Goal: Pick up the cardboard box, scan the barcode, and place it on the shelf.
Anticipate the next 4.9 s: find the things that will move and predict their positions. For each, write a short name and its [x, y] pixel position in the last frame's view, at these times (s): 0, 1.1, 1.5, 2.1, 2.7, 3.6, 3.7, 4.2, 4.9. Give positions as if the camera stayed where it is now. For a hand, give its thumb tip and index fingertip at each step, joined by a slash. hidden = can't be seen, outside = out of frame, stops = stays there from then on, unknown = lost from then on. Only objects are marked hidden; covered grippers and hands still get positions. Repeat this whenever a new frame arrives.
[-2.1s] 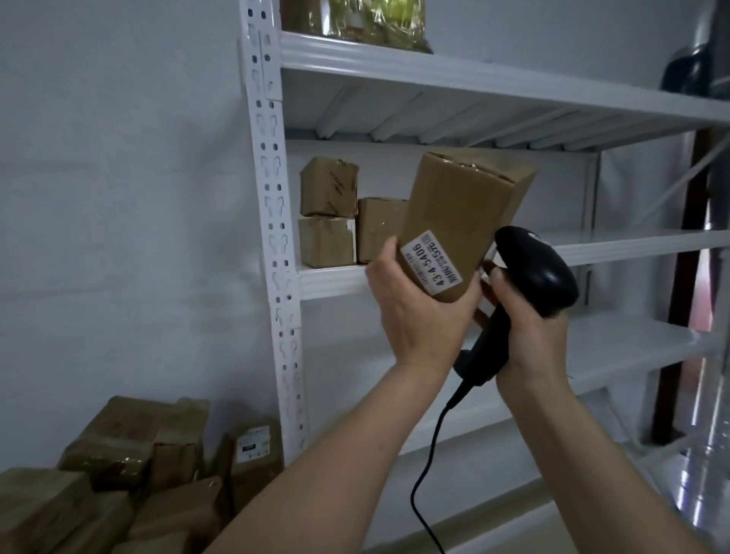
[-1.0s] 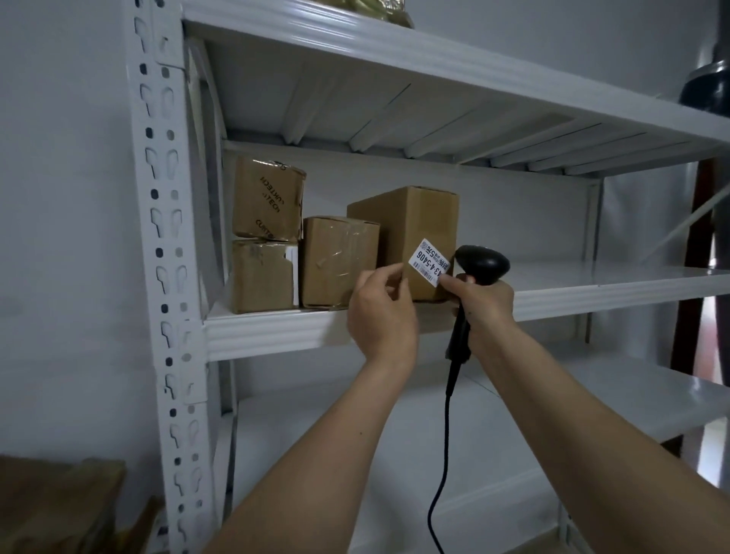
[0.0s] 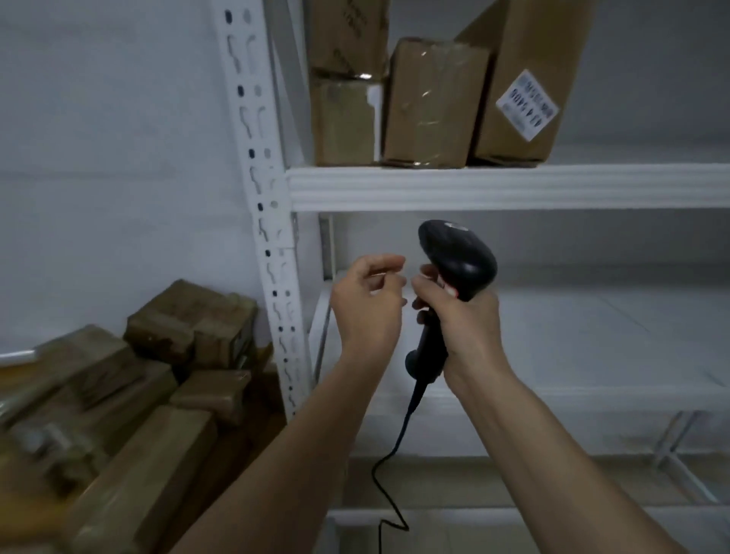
black corded barcode scanner: [447, 283] [149, 460] [174, 470] [206, 464] [184, 470] [180, 446] [174, 432] [122, 386] [113, 388]
long cardboard box with 070 label: [146, 480] [83, 480] [117, 463] [129, 463] [118, 473] [126, 479] [132, 467] [137, 363] [159, 390]
left hand: [389, 278]/[404, 262] [83, 504]/[77, 476] [143, 510]/[99, 464] [126, 501]/[114, 464] [119, 499]/[127, 454] [83, 511]/[120, 476] [95, 497]/[122, 469] [112, 392]/[130, 361] [102, 413]/[144, 373]
right hand: [411, 281]/[418, 268] [114, 465]/[130, 457] [139, 463]/[164, 466] [177, 449]/[196, 454] [159, 457]/[173, 460] [152, 441]/[172, 438] [144, 430]/[169, 420] [96, 384]/[98, 398] [83, 390]/[99, 380]

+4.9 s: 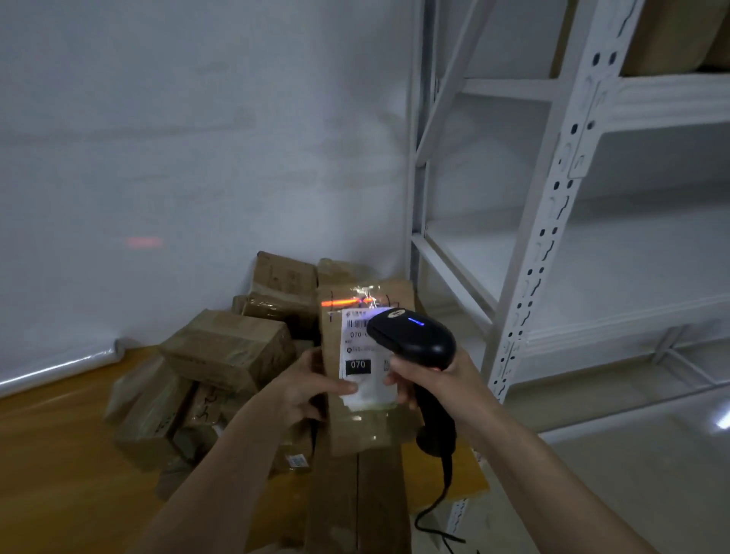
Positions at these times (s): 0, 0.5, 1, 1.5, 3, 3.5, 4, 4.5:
black corded barcode scanner: [422, 358] [595, 398] outside [636, 263] [567, 296] [406, 356] [317, 342] [294, 318]
long cardboard box with 070 label: [367, 363] [508, 418] [568, 320] [511, 290] [506, 261] stops
left hand: [362, 393]/[337, 349] [506, 429]/[476, 388] [659, 301]/[585, 291] [605, 263]/[574, 244] [445, 331]/[463, 326] [324, 385]/[334, 373] [258, 392]/[221, 365] [268, 362]/[208, 353]
right hand: [391, 366]/[388, 355] [554, 399]/[548, 390] [704, 311]/[683, 291] [617, 256]/[603, 256] [535, 309]/[539, 311] [375, 364]/[378, 363] [286, 344]/[292, 335] [265, 319]/[267, 320]

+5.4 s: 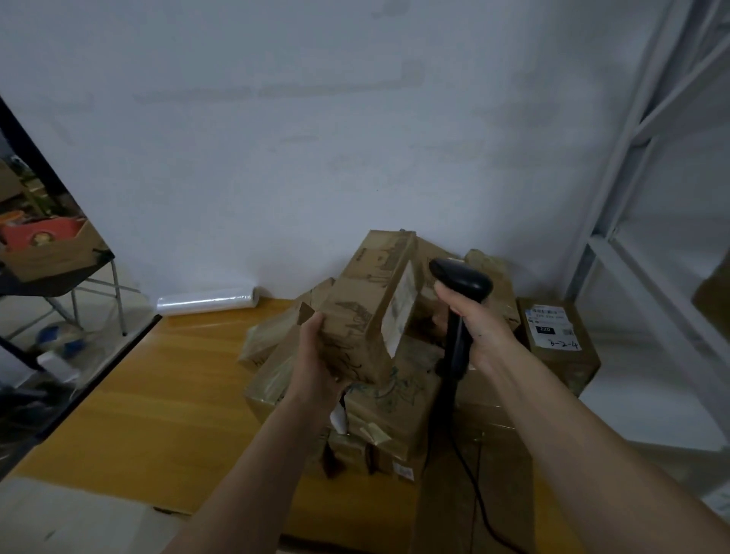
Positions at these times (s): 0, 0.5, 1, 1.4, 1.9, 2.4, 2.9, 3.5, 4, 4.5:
black corded barcode scanner: [460, 304] [477, 324] [487, 331] [480, 313] [442, 305] [442, 312] [547, 393] hidden hidden outside
printed cardboard box marked 4-2-3: [367, 306] [391, 361] [396, 348] [396, 307] [369, 271] [373, 269] [467, 318] outside outside outside
left hand: [323, 313]/[349, 315] [345, 345]/[359, 362] [401, 359]/[369, 327] [380, 326]/[381, 312] [371, 301]/[359, 279] [371, 298]/[357, 270] [456, 363]/[441, 307] outside outside outside
right hand: [431, 287]/[440, 283] [445, 311]/[454, 304] [459, 314]/[466, 309] [442, 299]/[453, 293] [404, 297]/[412, 317] [406, 309]/[414, 333] [500, 383]/[501, 366] unknown

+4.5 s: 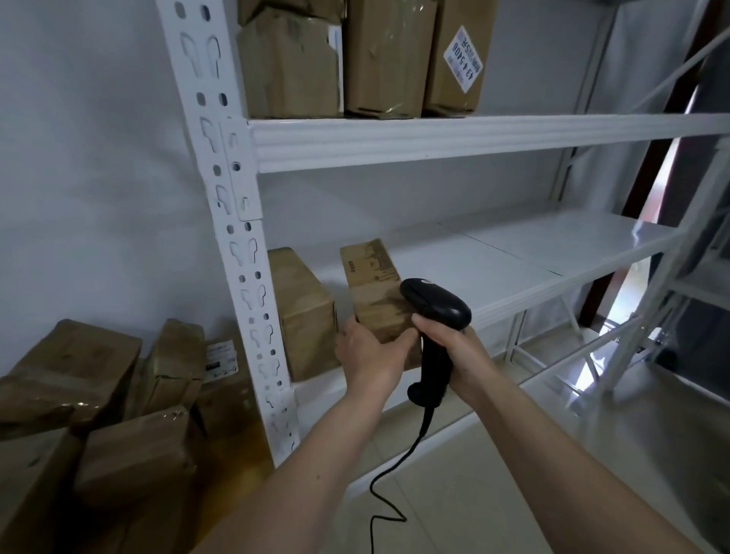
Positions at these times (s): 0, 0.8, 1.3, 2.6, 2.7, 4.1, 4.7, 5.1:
black corded barcode scanner: [436, 326] [394, 303] [414, 312] [174, 399] [191, 386] [203, 365] [87, 404] outside
printed cardboard box marked 4-2-3: [379, 291] [349, 300] [347, 323] stops
taped cardboard box with 15H label: [169, 366] [169, 366] [169, 366] [169, 366] [169, 366] [116, 334] [17, 417] outside
left hand: [414, 328]/[367, 316] [346, 319]/[325, 280] [337, 340]/[339, 331] [69, 457]/[64, 424] [95, 433]/[86, 399] [111, 355]/[67, 329] outside/[12, 441] outside
right hand: [409, 321]/[407, 313] [372, 293]/[371, 298] [389, 309]/[392, 308] [139, 404]/[156, 401] [155, 384]/[182, 382] [173, 356]/[203, 361] [34, 420]/[71, 394] outside

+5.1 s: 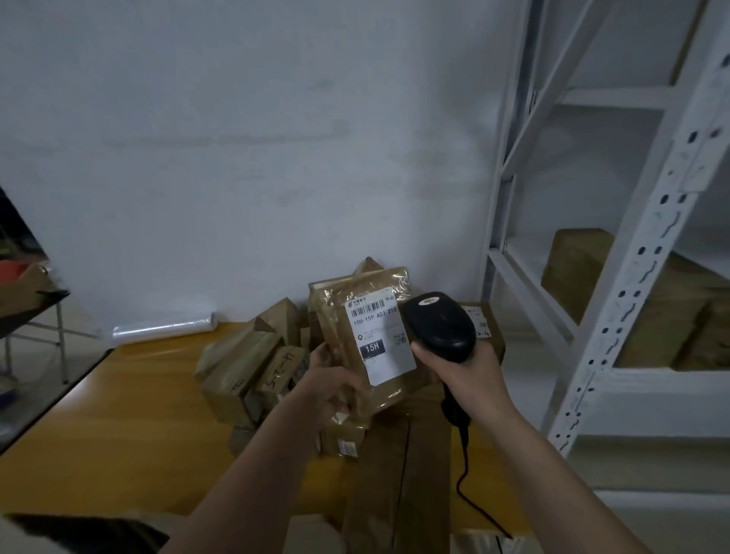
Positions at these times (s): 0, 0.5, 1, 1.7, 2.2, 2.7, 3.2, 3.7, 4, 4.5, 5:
black corded barcode scanner: [445, 345] [436, 387] [488, 411] outside outside outside outside outside outside [574, 429] [515, 381]
taped cardboard box with 15H label: [367, 339] [360, 341] [401, 358] outside outside outside outside outside stops
left hand: [374, 399]/[339, 344] [363, 409]/[316, 343] [395, 427]/[357, 347] outside/[661, 321] outside outside outside outside [678, 380]/[715, 376] [472, 428]/[478, 416] [427, 394]/[426, 382]
right hand: [411, 348]/[425, 332] [401, 385]/[417, 417] [441, 407]/[452, 433] outside outside outside outside outside outside [537, 425]/[535, 428] [483, 382]/[488, 385]

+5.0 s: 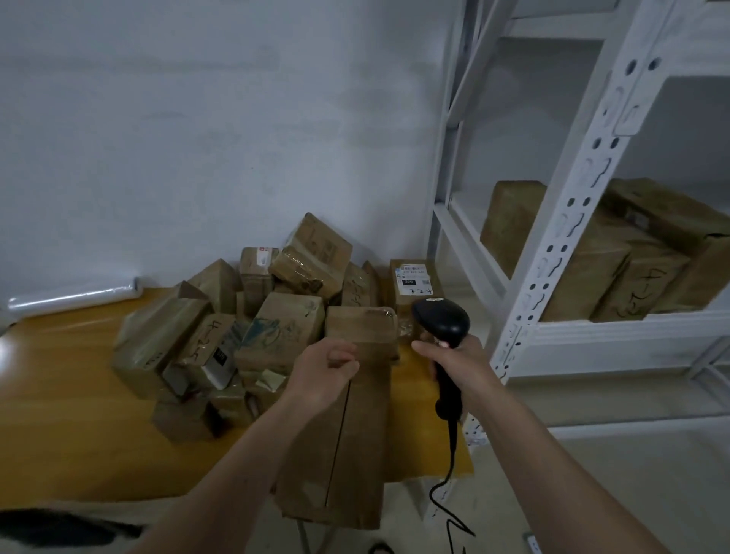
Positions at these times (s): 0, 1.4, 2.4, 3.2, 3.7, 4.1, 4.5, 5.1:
black corded barcode scanner: [445, 343] [434, 284] [427, 260] [403, 395] [412, 401] [411, 406] [424, 394] [416, 403]
cardboard box with 220 label marked 3-2-4: [415, 290] [410, 279] [378, 262] [342, 411] [345, 406] [347, 401] [353, 372] [351, 379]
left hand: [356, 360]/[357, 347] [409, 298]/[403, 293] [373, 277]/[353, 254] [342, 424]/[312, 392] [345, 410]/[347, 426] [352, 410]/[346, 414] [373, 420]/[341, 388] [345, 421]/[286, 341]
right hand: [413, 345]/[419, 347] [423, 294]/[424, 288] [409, 269]/[411, 250] [382, 398]/[390, 386] [386, 401]/[396, 393] [385, 415]/[389, 402] [397, 407]/[401, 387] [390, 418]/[398, 395]

